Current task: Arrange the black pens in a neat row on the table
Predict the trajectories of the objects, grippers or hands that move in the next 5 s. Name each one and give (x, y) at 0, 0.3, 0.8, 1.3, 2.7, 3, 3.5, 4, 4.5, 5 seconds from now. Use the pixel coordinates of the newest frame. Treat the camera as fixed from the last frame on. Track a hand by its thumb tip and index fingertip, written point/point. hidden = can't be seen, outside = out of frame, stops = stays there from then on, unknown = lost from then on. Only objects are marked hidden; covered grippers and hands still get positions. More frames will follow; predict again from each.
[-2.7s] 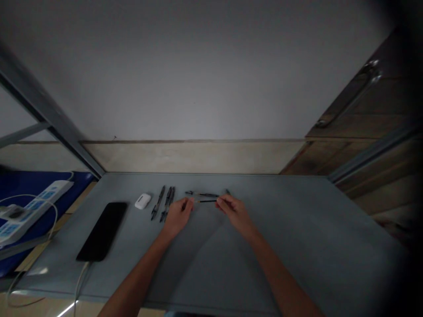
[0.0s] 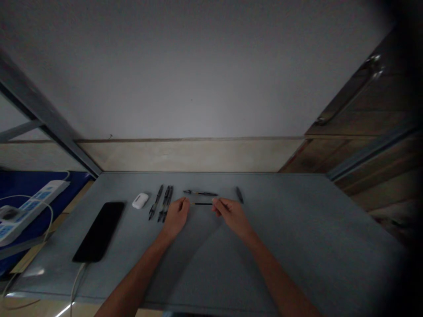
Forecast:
black pen grip section: (239, 195) (239, 195) (239, 195) (239, 195) (239, 195) (239, 195) (237, 196) (233, 189) (217, 198) (213, 201)
left hand: (188, 198)/(187, 210) (187, 198)/(186, 210) (187, 198)/(186, 210) (188, 198)/(187, 210) (199, 206)/(199, 215) (204, 214)/(202, 213) (203, 212)/(203, 212) (203, 212)/(203, 213) (200, 207)/(199, 207) (201, 209)/(200, 208)
right hand: (214, 200)/(213, 211) (212, 202)/(211, 204) (212, 202)/(211, 203) (212, 201)/(211, 202) (217, 197)/(216, 203) (210, 203)/(213, 211) (229, 191)/(229, 192) (232, 190)/(232, 188) (220, 195)/(217, 195) (216, 199)/(214, 198)

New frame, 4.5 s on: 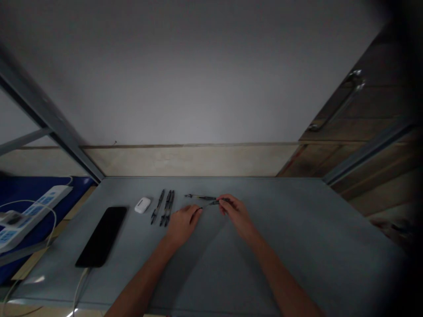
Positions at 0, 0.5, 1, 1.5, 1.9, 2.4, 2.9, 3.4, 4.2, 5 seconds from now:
black pen: (199, 209) (202, 209) (204, 213) stops
black pen grip section: (217, 202) (213, 204) (211, 211) hidden hidden hidden hidden hidden hidden hidden
left hand: (201, 211)/(200, 211) (202, 212)/(201, 212) (205, 218)/(204, 214) (206, 219)/(203, 215) (204, 216)/(202, 216) (205, 218)/(204, 216) stops
right hand: (221, 199)/(217, 199) (217, 203)/(215, 202) (208, 213)/(204, 211) (207, 212)/(210, 221) (208, 211)/(210, 218) (207, 211)/(213, 223) (207, 211)/(213, 223) (206, 213)/(207, 220) (206, 212)/(211, 222) (207, 212)/(213, 223)

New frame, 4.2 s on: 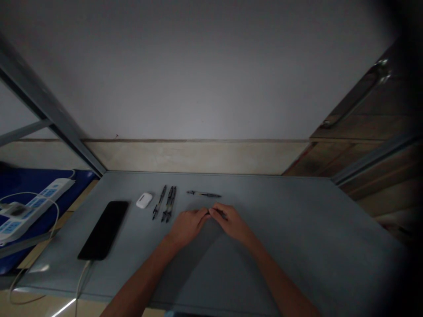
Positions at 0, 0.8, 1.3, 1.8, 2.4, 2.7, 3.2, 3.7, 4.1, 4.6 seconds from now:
black pen: (208, 212) (208, 212) (195, 204) (205, 201) (216, 210) (222, 214) stops
left hand: (210, 216)/(208, 215) (209, 217)/(207, 215) (200, 204)/(201, 206) (197, 200)/(199, 200) (214, 220)/(210, 222) (216, 223)/(210, 232) (205, 206)/(212, 228) (200, 203)/(212, 229) stops
right hand: (210, 210)/(214, 220) (210, 210)/(216, 221) (209, 211)/(209, 213) (218, 201)/(216, 199) (234, 191)/(226, 200) (241, 190)/(237, 206) (242, 191)/(240, 204) (241, 190)/(234, 200) (240, 191)/(234, 199) (239, 193)/(239, 201)

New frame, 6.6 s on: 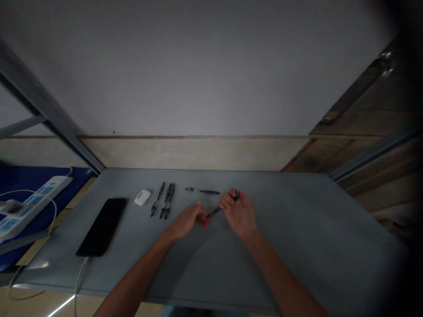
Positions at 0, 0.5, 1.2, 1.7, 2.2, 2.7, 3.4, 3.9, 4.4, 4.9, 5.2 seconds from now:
black pen: (221, 207) (221, 207) (208, 195) (193, 195) (165, 186) (163, 189) (162, 190) (157, 200) stops
black pen: (202, 191) (202, 191) (202, 191) (202, 191) (202, 191) (202, 191) (202, 191) (203, 195) (202, 202) (203, 206) (202, 206)
left hand: (200, 200)/(209, 224) (201, 200)/(210, 223) (193, 194)/(195, 201) (188, 191)/(188, 192) (169, 184)/(168, 184) (168, 190)/(163, 191) (166, 187)/(163, 189) (199, 203)/(199, 198) (199, 205)/(200, 200) (202, 206)/(202, 207) (202, 206)/(200, 210)
right hand: (238, 189)/(236, 197) (240, 187)/(236, 196) (226, 191)/(220, 198) (205, 207)/(203, 203) (215, 197)/(213, 197) (213, 201)/(210, 191) (213, 202)/(210, 191) (215, 201)/(209, 194) (214, 202)/(209, 200) (209, 208)/(204, 205) (208, 209)/(205, 209)

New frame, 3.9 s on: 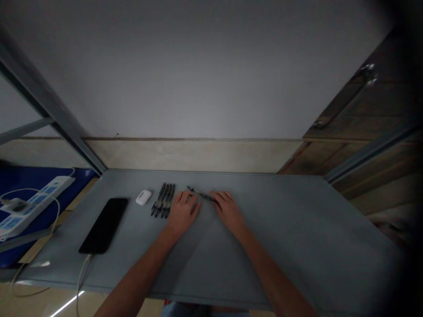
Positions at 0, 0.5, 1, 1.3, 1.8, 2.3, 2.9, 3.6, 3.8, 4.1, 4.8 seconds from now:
black pen: (202, 195) (201, 202) (203, 206) stops
left hand: (198, 203)/(198, 198) (199, 205)/(200, 200) (202, 206)/(201, 207) (202, 206)/(200, 210) (201, 203)/(199, 209) (199, 204)/(197, 208) (205, 210)/(202, 208) stops
right hand: (214, 201)/(208, 194) (213, 202)/(208, 201) (209, 208)/(203, 205) (208, 209)/(204, 209) (210, 207)/(205, 204) (210, 204)/(208, 206) (208, 205)/(207, 211) (207, 205)/(204, 208) (207, 206)/(203, 206) stops

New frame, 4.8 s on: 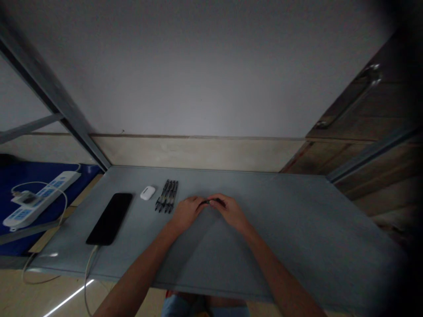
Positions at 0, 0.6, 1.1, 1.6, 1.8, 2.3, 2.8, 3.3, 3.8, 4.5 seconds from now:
black pen grip section: hidden hidden hidden hidden (220, 201) (228, 189) stops
left hand: (207, 205)/(206, 203) (206, 204)/(204, 204) (208, 206)/(205, 204) (206, 206)/(205, 205) (207, 206)/(201, 207) (201, 197)/(198, 204) (203, 199)/(200, 202) (207, 204)/(205, 207) (204, 199)/(200, 206) (193, 190)/(192, 202)
right hand: (211, 201)/(207, 200) (211, 201)/(206, 201) (210, 202)/(205, 201) (211, 200)/(207, 204) (213, 197)/(210, 202) (231, 189)/(226, 187) (225, 195)/(229, 198) (222, 191)/(220, 203) (218, 193)/(221, 206) (215, 196)/(216, 201)

